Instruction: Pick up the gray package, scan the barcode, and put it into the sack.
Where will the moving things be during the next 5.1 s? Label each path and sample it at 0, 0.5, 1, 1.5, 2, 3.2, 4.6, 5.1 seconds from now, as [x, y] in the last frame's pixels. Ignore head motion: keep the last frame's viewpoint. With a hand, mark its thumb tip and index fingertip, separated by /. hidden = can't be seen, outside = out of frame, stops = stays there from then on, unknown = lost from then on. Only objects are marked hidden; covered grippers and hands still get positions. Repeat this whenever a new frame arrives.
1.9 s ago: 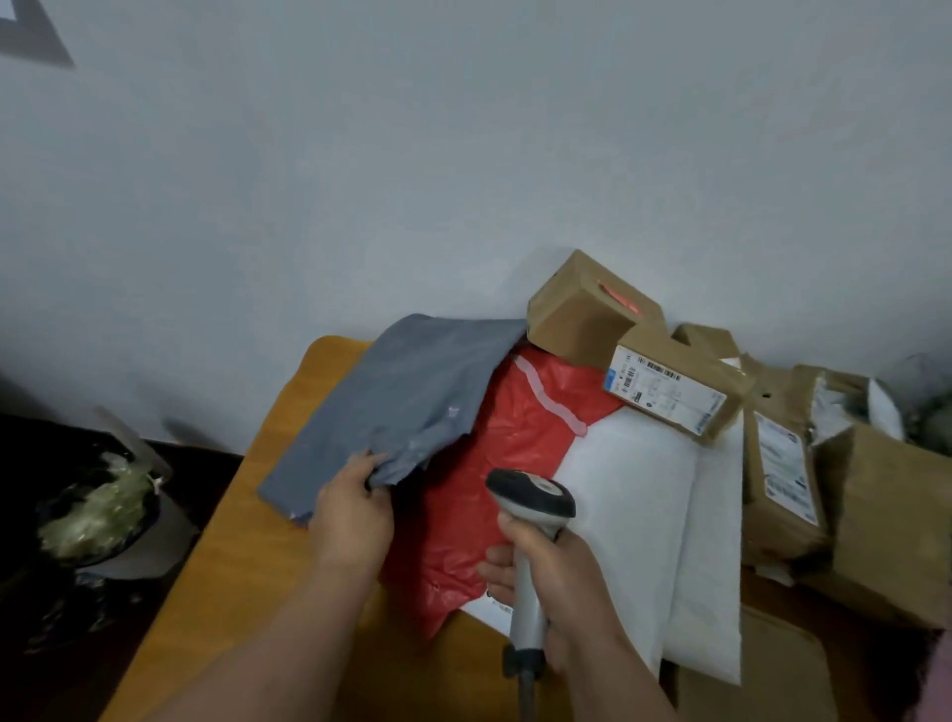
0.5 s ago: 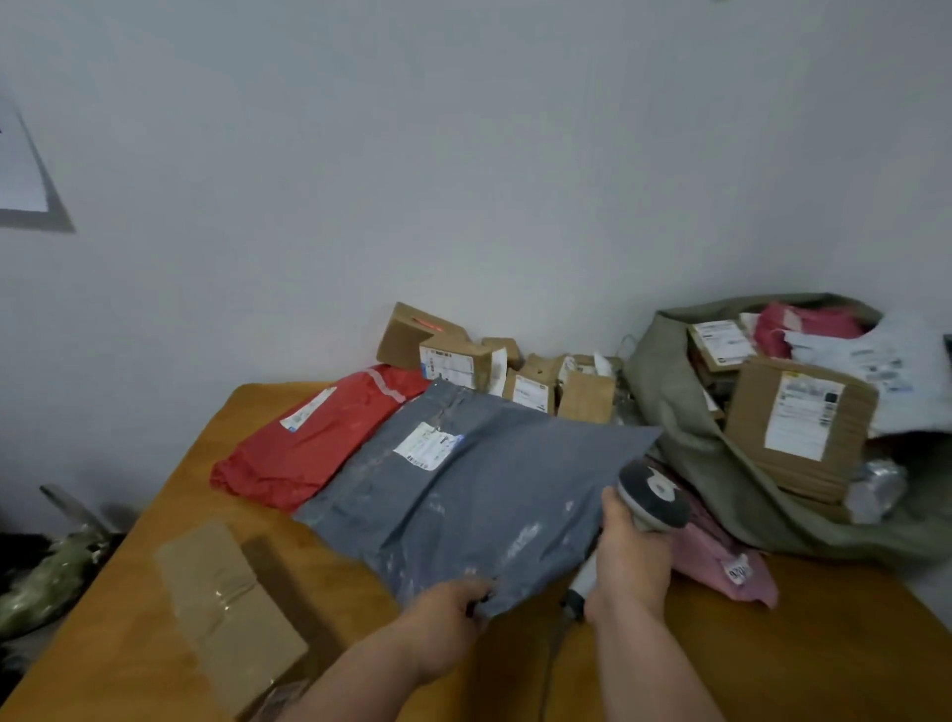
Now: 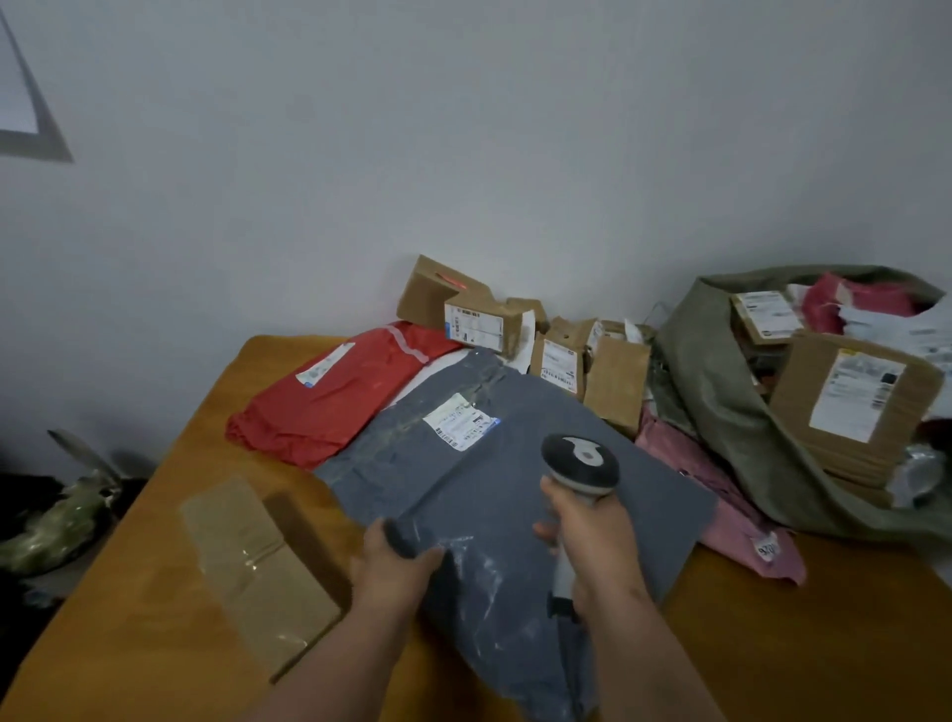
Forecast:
handheld barcode scanner: [574, 499] [531, 431] [631, 350] [629, 539] [608, 529] [625, 629] outside outside
gray plastic mailer package: [506, 506] [537, 430] [594, 187] [515, 462] [526, 458] [524, 474] [863, 326] [950, 277]
left hand: [437, 548]/[383, 517] [460, 443]/[466, 426] [486, 343]/[499, 308] [424, 498]/[416, 488] [416, 505]/[333, 542] [467, 534]/[469, 543] [694, 313]/[728, 317] [839, 293]/[845, 294]
right hand: [540, 477]/[555, 473] [502, 411]/[512, 407] [603, 317]/[622, 317] [596, 503]/[618, 512] [578, 504]/[576, 515] [581, 611]/[587, 628] [878, 444]/[913, 421] outside

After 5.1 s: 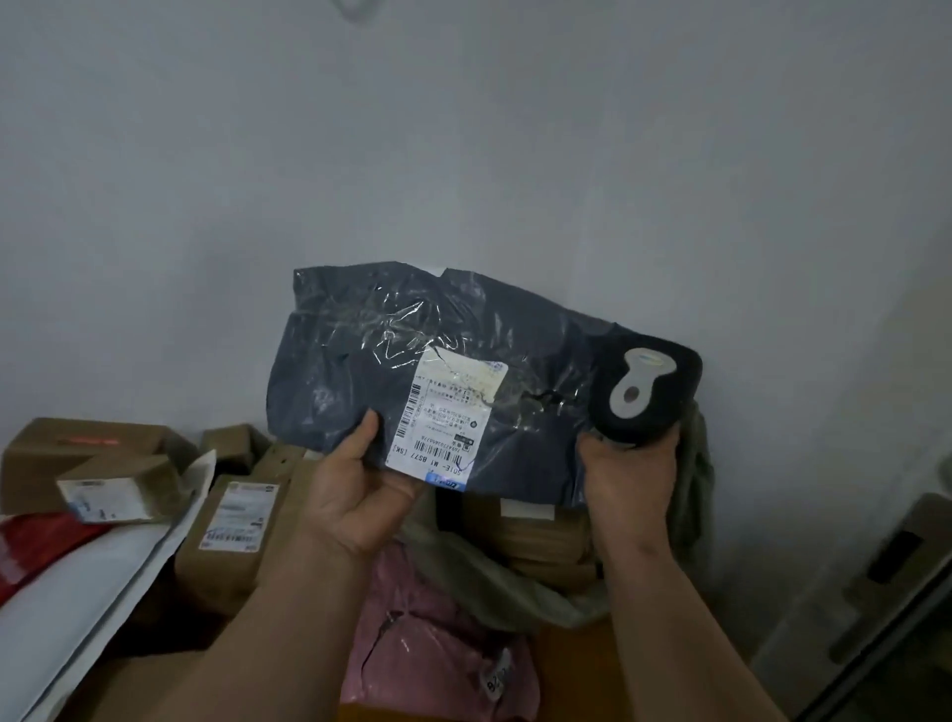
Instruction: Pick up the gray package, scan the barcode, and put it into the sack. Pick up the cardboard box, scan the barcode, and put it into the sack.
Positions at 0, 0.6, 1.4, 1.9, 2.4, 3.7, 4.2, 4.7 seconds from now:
handheld barcode scanner: [640, 405] [656, 352] [424, 492] [218, 605] [122, 569] [156, 475] [157, 523] [92, 617]
gray plastic mailer package: [446, 384] [509, 385] [524, 378] stops
small cardboard box with blue-marked label: [122, 490] [122, 490] [122, 490] [122, 490] [122, 490] [157, 485] [122, 535] [88, 586]
left hand: [389, 409]/[421, 398] [500, 381]/[538, 387] [271, 532]/[294, 541] [11, 695]/outside outside [122, 501]/[130, 489] [84, 577]/[75, 554] [14, 669]/[10, 624]
right hand: [580, 427]/[635, 392] [618, 367]/[648, 346] [385, 483]/[392, 505] [164, 607]/[182, 616] [80, 572]/[93, 581] [124, 498]/[136, 484] [120, 551]/[128, 525] [31, 645]/[41, 623]

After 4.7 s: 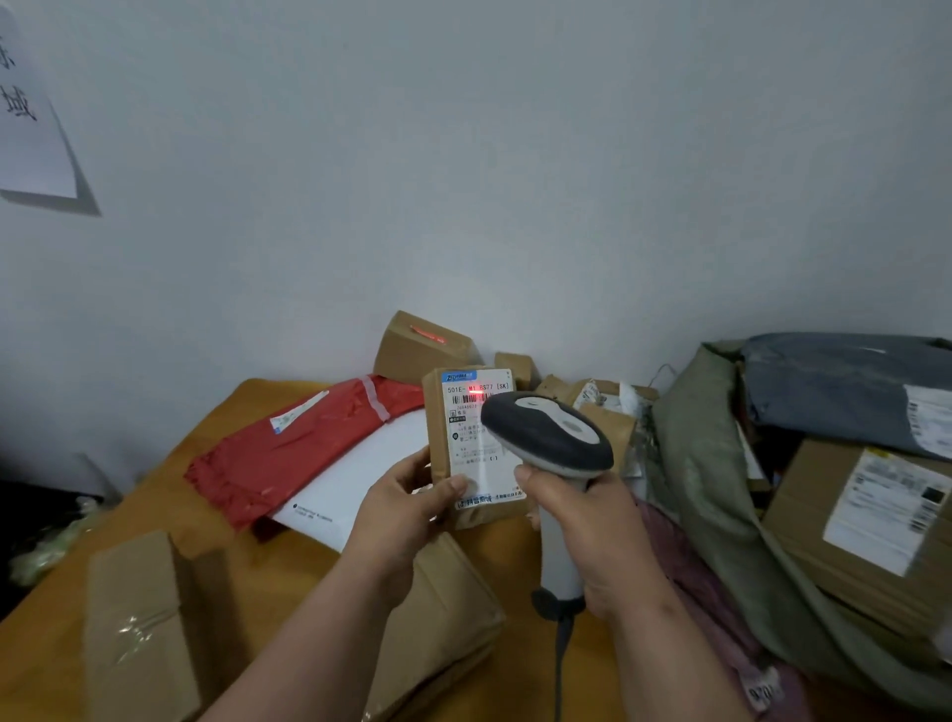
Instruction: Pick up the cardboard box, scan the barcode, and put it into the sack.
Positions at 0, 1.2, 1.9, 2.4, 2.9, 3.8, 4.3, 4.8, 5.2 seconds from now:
handheld barcode scanner: [553, 470] outside outside outside outside outside [947, 490] [893, 486] [841, 474]
small cardboard box with blue-marked label: [476, 444] [763, 594] outside outside outside stops
wide flat cardboard box with white label: [870, 529] [870, 529] [870, 529] [870, 529] [856, 520] [887, 534] [921, 546] [894, 567] [894, 567]
left hand: [463, 481]/[450, 449] [817, 706]/[749, 620] outside outside outside [672, 567]/[667, 562] [775, 513]/[762, 497] [748, 481]/[707, 466] [743, 441]/[695, 415]
right hand: [514, 472]/[522, 459] outside/[927, 696] outside outside outside [931, 552]/[934, 558] [912, 474]/[914, 477] [866, 460]/[861, 460] [815, 454]/[802, 462]

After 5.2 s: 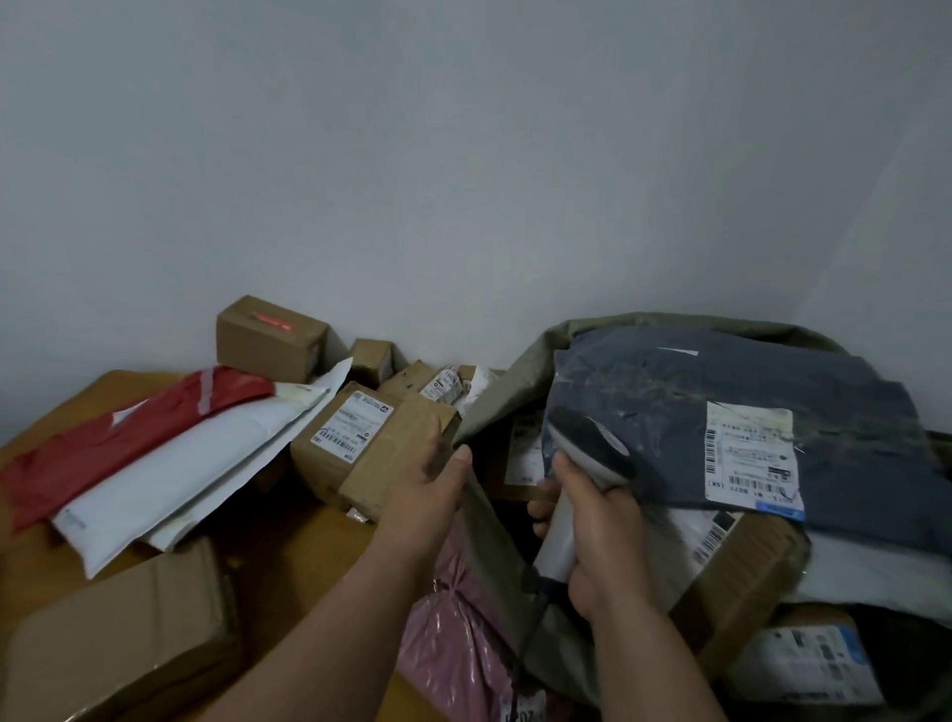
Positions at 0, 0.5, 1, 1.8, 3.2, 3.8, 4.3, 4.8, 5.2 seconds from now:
handheld barcode scanner: [580, 479] [374, 515] [363, 478] [346, 454] [167, 512] outside outside outside [538, 682]
medium taped cardboard box with white label: [345, 438] [345, 438] [345, 438] [361, 419] [160, 407] outside [18, 495] [302, 541] [450, 490]
left hand: [463, 442]/[438, 412] [279, 487]/[270, 463] [271, 469]/[269, 453] [328, 435]/[326, 435] [87, 471]/[114, 432] outside outside [103, 693]/[248, 591] [355, 559]/[413, 537]
right hand: [550, 456]/[549, 464] [341, 500]/[346, 512] [340, 466]/[347, 470] [322, 442]/[338, 433] [103, 525]/[150, 514] outside outside outside/[454, 668] [420, 635]/[560, 554]

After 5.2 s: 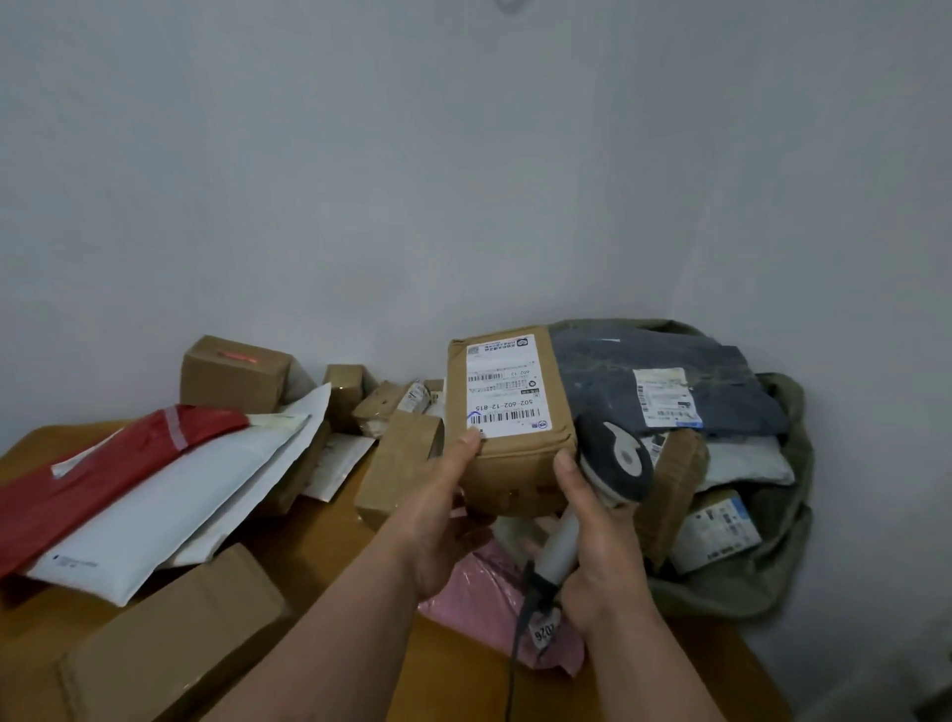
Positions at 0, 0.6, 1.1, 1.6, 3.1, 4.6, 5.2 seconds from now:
handheld barcode scanner: [598, 488] [577, 446] [604, 417] [576, 413] [35, 592] [115, 563] [131, 582]
medium taped cardboard box with white label: [509, 417] [527, 384] [535, 382] [516, 374] hidden [498, 399] [498, 399]
long taped cardboard box: hidden hidden hidden hidden outside [45, 529] [75, 530]
green woven sack: [662, 469] [662, 469] [643, 437] [594, 463] stops
left hand: [488, 439]/[486, 455] [477, 412]/[451, 412] [475, 359]/[487, 371] [501, 354]/[510, 347] outside outside outside/[39, 595]
right hand: [546, 457]/[584, 439] [560, 402]/[557, 412] [560, 398]/[605, 412] [536, 398]/[576, 422] outside/[7, 610] [26, 592]/[91, 545] [52, 618]/[106, 567]

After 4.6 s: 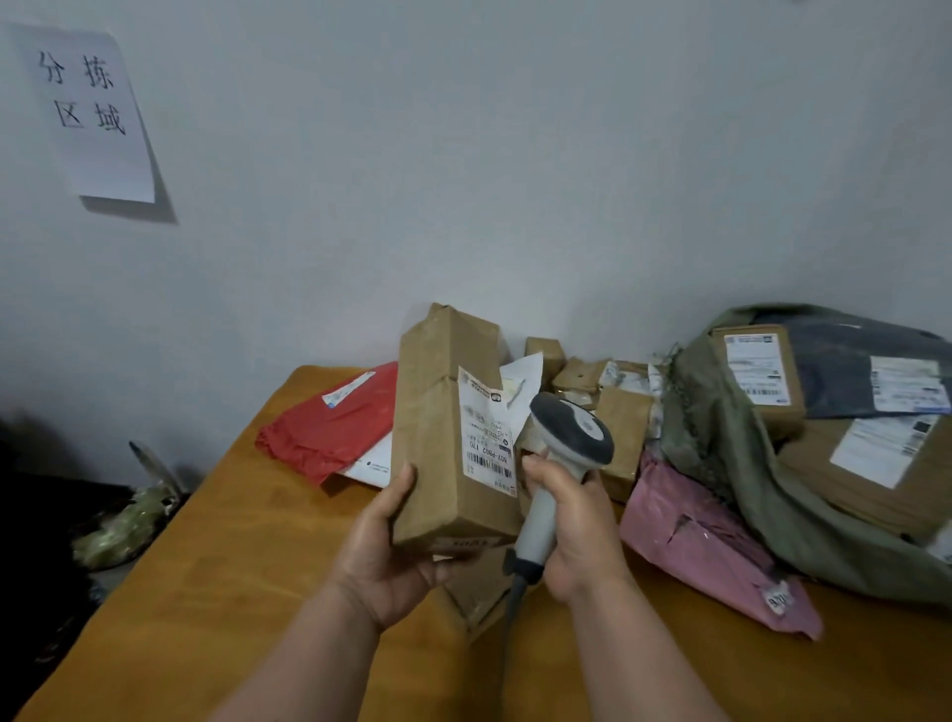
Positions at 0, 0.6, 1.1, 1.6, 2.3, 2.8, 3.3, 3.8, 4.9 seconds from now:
handheld barcode scanner: [559, 459] [580, 474] [572, 500] [566, 493] [578, 500] [599, 497] [626, 492] [698, 493] [755, 496]
long taped cardboard box: [454, 432] [491, 436] [440, 402] [448, 405] [457, 412] [471, 409] [496, 409] [556, 411] [598, 407]
left hand: [422, 470]/[457, 482] [514, 541]/[486, 475] [480, 491]/[443, 445] [483, 504]/[446, 447] [494, 508]/[456, 450] [508, 504]/[470, 447] [534, 500]/[492, 448] [595, 500]/[547, 447] [636, 491]/[580, 441]
right hand: [510, 468]/[527, 445] [537, 488]/[550, 461] [534, 510]/[536, 481] [529, 516]/[525, 488] [543, 522]/[535, 495] [569, 520]/[560, 504] [595, 511]/[590, 505] [667, 510]/[661, 503] [709, 503]/[717, 486]

